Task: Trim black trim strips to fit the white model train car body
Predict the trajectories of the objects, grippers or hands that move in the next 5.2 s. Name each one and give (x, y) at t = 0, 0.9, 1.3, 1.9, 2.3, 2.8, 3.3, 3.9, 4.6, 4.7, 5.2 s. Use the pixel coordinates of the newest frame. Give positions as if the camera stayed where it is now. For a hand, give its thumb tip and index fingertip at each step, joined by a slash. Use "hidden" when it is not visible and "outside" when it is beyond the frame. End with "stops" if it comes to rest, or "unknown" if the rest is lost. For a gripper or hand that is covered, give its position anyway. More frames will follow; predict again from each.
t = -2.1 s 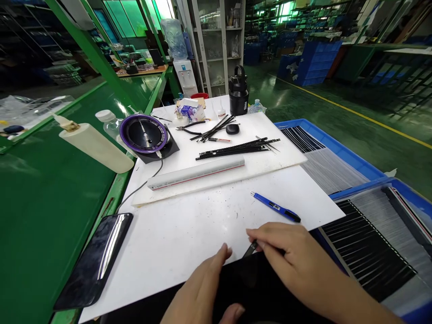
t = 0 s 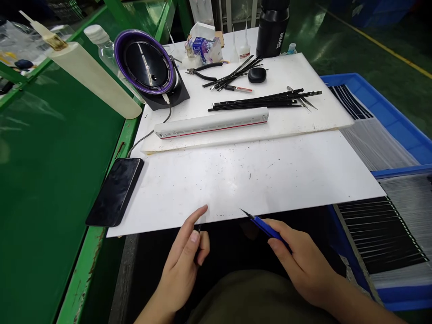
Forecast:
black trim strip: (198, 241) hidden hidden (208, 250) (210, 265) (212, 264) (216, 257) (217, 258) (213, 260) stops
blue utility knife: (269, 230) (309, 220) (314, 219) (273, 231) hidden hidden hidden hidden hidden hidden hidden
left hand: (199, 228)/(207, 210) (245, 239)/(252, 212) (252, 249)/(256, 232) (219, 215)/(222, 236) (227, 223)/(226, 245) (230, 219)/(229, 239) (231, 219)/(228, 242) (233, 219)/(227, 244) (233, 219)/(224, 244) (232, 218)/(226, 242) (232, 219)/(227, 241)
right hand: (271, 236)/(255, 226) (297, 226)/(289, 212) (298, 223)/(293, 212) (277, 245)/(256, 214) (263, 244)/(236, 218) (259, 238)/(232, 214) (262, 236)/(234, 215) (262, 240)/(234, 217) stops

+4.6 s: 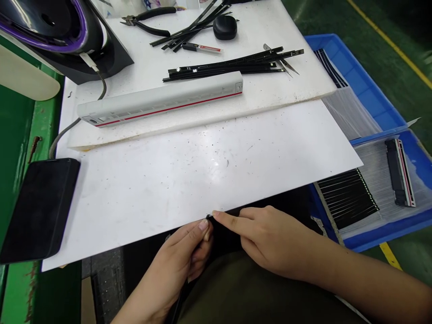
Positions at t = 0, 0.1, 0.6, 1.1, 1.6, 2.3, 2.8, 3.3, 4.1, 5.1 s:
black trim strip: (189, 275) (189, 275) (189, 275) (190, 275) (190, 275) (189, 276) (183, 263) (182, 283) stops
left hand: (211, 220)/(203, 250) (210, 219)/(206, 247) (210, 220)/(207, 245) (211, 220)/(206, 246) (210, 221)/(206, 246) (211, 220)/(206, 246) (193, 222)/(198, 249) (203, 223)/(204, 247) stops
right hand: (244, 234)/(212, 213) (244, 234)/(212, 213) (245, 235)/(214, 212) (245, 235)/(213, 213) (245, 238)/(215, 213) (245, 237)/(212, 215) (252, 233)/(221, 205) (240, 238)/(208, 215) stops

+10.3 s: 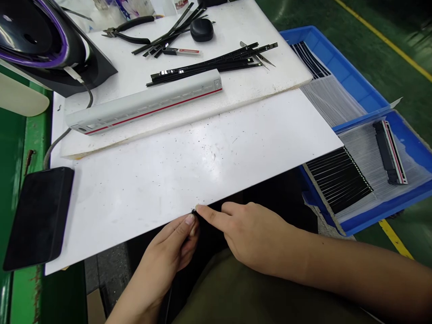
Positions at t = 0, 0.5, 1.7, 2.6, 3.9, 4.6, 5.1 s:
right hand: (230, 228)/(198, 207) (232, 231)/(200, 208) (233, 223)/(198, 209) (229, 223)/(197, 208) (234, 221)/(206, 199) (232, 226)/(201, 206) (230, 225)/(200, 207)

